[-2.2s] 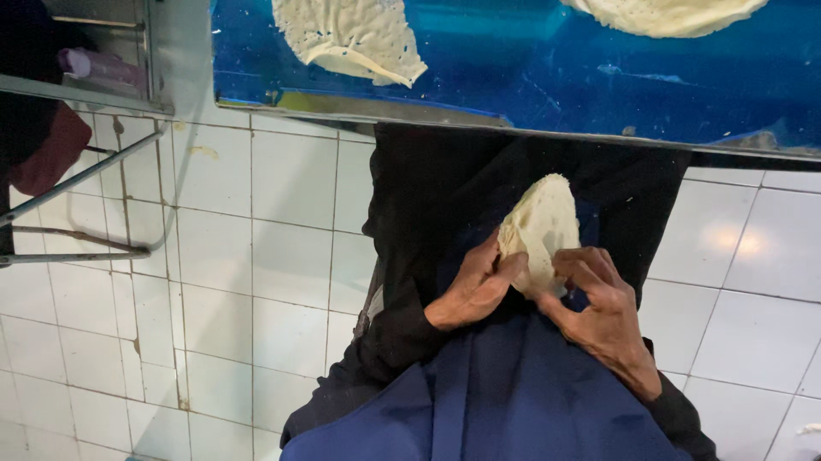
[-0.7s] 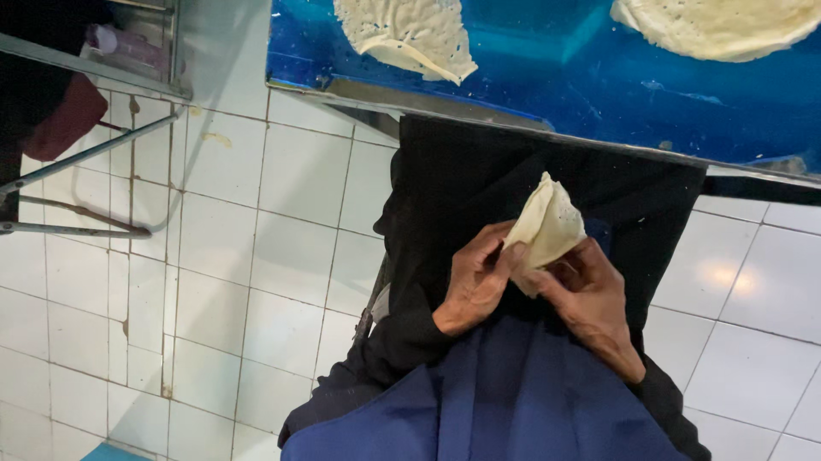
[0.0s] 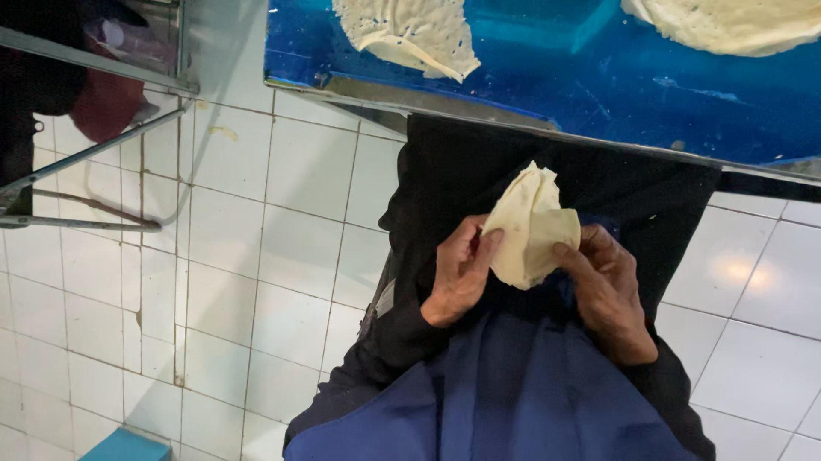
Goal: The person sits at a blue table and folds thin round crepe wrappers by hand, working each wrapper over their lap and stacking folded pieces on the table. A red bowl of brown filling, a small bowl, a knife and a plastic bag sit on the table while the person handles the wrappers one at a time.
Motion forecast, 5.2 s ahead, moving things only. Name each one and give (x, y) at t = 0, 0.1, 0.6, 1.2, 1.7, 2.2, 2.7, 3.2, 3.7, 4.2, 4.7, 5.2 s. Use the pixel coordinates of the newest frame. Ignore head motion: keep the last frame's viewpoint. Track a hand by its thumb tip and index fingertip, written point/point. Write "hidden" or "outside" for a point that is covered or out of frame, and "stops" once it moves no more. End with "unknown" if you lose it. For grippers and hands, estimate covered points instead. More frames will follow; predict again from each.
small stack of round crepe wrappers: (518, 227) (516, 227) (517, 224) (500, 216) (501, 224) (490, 236) (498, 231) (490, 226) (486, 221) (498, 202) stops
thin round crepe wrapper: (554, 236) (550, 233) (546, 235) (553, 217) (570, 237) (605, 266) (633, 268) (632, 265) (695, 286) outside outside outside
left hand: (500, 234)/(505, 222) (497, 230)/(504, 221) (506, 229)/(511, 224) (473, 210)/(478, 214) (464, 204)/(479, 192) (456, 202)/(476, 187) (462, 197)/(483, 179) (451, 194)/(472, 175) (445, 192)/(465, 176) (471, 176)/(489, 163) (472, 166)/(491, 153) (467, 171)/(485, 162)
right hand: (557, 247)/(554, 238) (552, 244)/(548, 237) (555, 236)/(543, 224) (575, 225)/(558, 212) (621, 238)/(608, 234) (678, 273)/(661, 268) (718, 282)/(704, 280) (720, 275)/(700, 271) (790, 293)/(774, 285) outside outside outside

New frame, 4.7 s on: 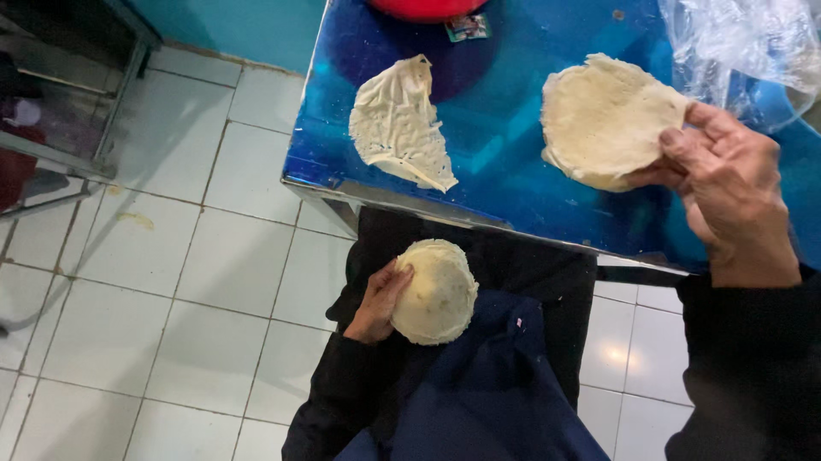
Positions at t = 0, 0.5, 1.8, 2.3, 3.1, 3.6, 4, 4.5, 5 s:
small stack of round crepe wrappers: (434, 292) (430, 292) (460, 299) (508, 306) (506, 301) (501, 306) (493, 316) (479, 332) (470, 333)
thin round crepe wrapper: (613, 118) (607, 162) stops
left hand: (414, 263)/(428, 253) (408, 267)/(421, 260) (430, 279)/(445, 268) (464, 324)/(490, 294) (483, 355)/(495, 293) (488, 345)/(491, 301) (480, 339)/(483, 306) (468, 340)/(474, 316) (460, 321)/(463, 313)
right hand: (666, 130)/(669, 102) (673, 156)/(698, 128) (628, 321)/(629, 272) (540, 329)/(531, 298) (504, 353)/(510, 343) (521, 347)/(515, 340) (506, 339)/(508, 329) (502, 335)/(499, 327) (498, 337)/(494, 331)

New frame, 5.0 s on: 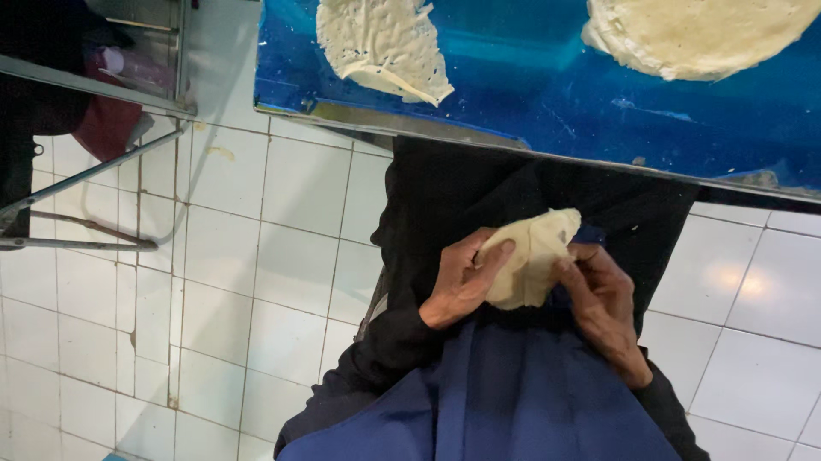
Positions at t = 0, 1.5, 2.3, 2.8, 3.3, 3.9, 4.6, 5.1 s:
small stack of round crepe wrappers: (523, 259) (512, 265) (499, 250) (496, 252) (489, 247) (465, 228) (457, 209) (462, 213)
thin round crepe wrapper: (549, 256) (542, 255) (534, 244) (533, 250) (542, 244) (586, 238) outside outside
left hand: (511, 246)/(516, 236) (508, 247)/(515, 230) (493, 240)/(490, 224) (501, 246)/(500, 232) (488, 234)/(488, 230) (439, 213)/(440, 199) (444, 179)/(451, 168) (450, 183)/(456, 171)
right hand: (558, 263)/(555, 256) (542, 254)/(541, 247) (527, 262)/(531, 244) (533, 254)/(532, 249) (550, 246)/(541, 234) (626, 242)/(619, 238) outside outside

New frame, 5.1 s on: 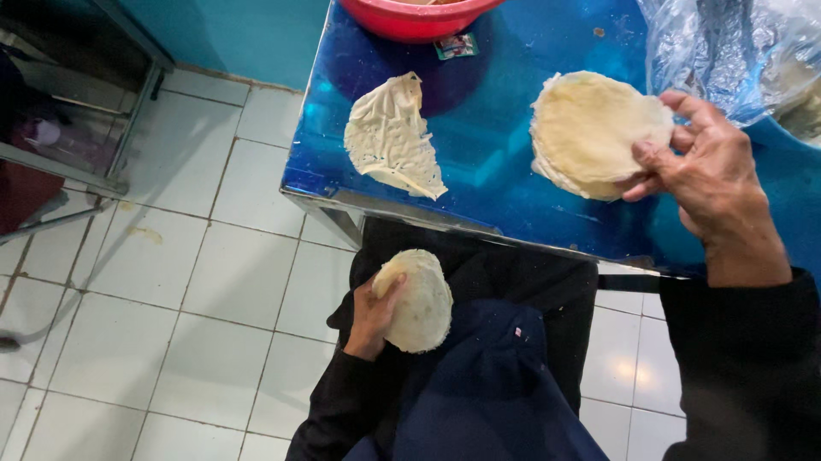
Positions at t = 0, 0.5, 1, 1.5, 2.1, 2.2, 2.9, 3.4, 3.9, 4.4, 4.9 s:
right hand: (640, 140)/(666, 97) (589, 189)/(602, 174) (590, 188)/(603, 178) (589, 193)/(598, 181) (595, 189)/(606, 177) (594, 192)/(603, 181) (614, 189)/(621, 177) (615, 200)/(625, 180) (606, 204)/(619, 185) (605, 204)/(616, 185) (596, 198)/(606, 183)

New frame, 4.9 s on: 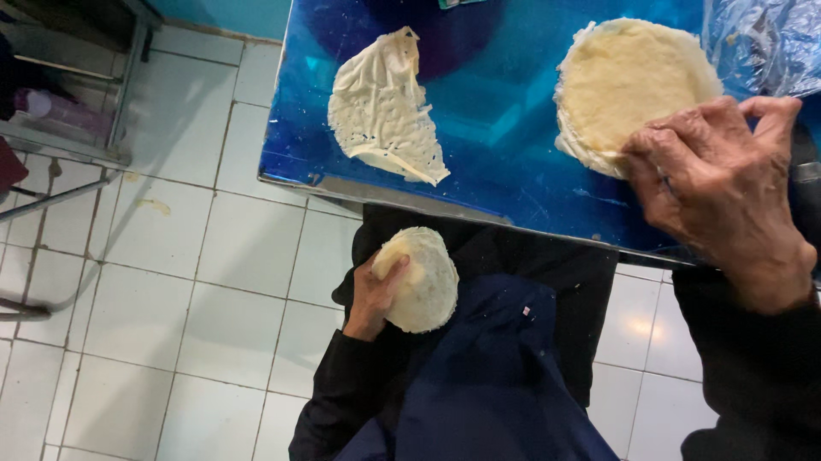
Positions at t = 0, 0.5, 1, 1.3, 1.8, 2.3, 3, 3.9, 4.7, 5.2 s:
small stack of round crepe wrappers: (417, 279) (417, 279) (417, 279) (417, 279) (417, 278) (416, 277) (528, 328) (533, 300) (564, 319) (558, 316)
thin round crepe wrapper: (639, 93) (643, 97) (641, 101) (639, 102) (644, 99) (643, 63) (595, 158) stops
large pile of separated crepe wrappers: (636, 99) (636, 99) (636, 99) (636, 99) (636, 99) (640, 70) (589, 161) stops
left hand: (408, 255)/(408, 244) (405, 259)/(408, 249) (404, 258)/(405, 245) (404, 257)/(407, 245) (405, 257)/(405, 243) (406, 256)/(408, 243) (489, 296)/(510, 275) (515, 332)/(528, 292) (539, 358)/(554, 315) (539, 365)/(548, 315)
right hand: (629, 166)/(643, 149) (661, 161)/(673, 143) (690, 154)/(702, 137) (713, 118)/(729, 125) (695, 134)/(705, 119) (604, 124)/(616, 119) (561, 336)/(560, 302) (532, 335)/(540, 320) (558, 346)/(566, 330) (557, 360)/(551, 344)

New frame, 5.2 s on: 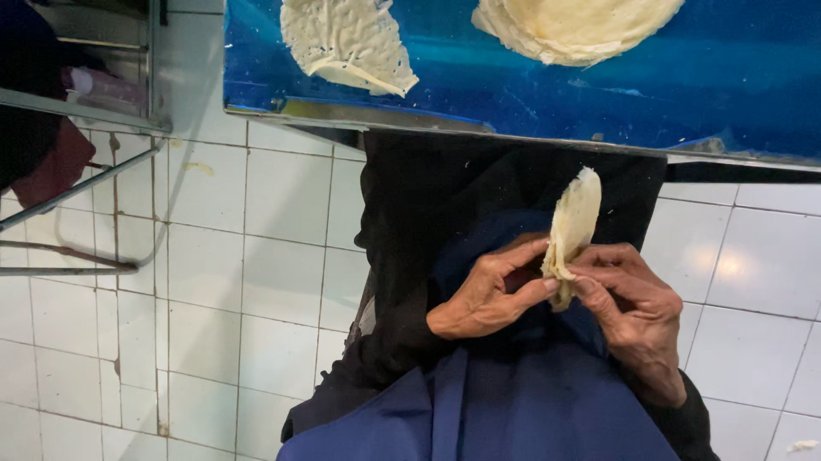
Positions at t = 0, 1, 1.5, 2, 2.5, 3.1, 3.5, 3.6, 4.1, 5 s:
small stack of round crepe wrappers: (572, 233) (541, 253) (511, 245) (421, 229) (413, 227) stops
thin round crepe wrapper: hidden (578, 252) (581, 237) (568, 232) (534, 245) (542, 217) (545, 236) (539, 234) (536, 230) (553, 274)
left hand: (556, 288)/(569, 237) (529, 260)/(539, 234) (492, 253)/(496, 246) (394, 226)/(395, 222) (479, 256)/(498, 238) (515, 268)/(540, 216) (533, 272)/(534, 224) (534, 267)/(533, 229) (525, 276)/(531, 262) (516, 252)/(538, 245)
right hand: (577, 282)/(572, 267) (585, 267)/(589, 252) (610, 248)/(602, 227) (614, 228)/(603, 203) (589, 236)/(575, 215) (539, 268)/(550, 243) (544, 267)/(539, 258) (537, 273)/(536, 265) (576, 255)/(562, 241) (638, 295)/(613, 286)

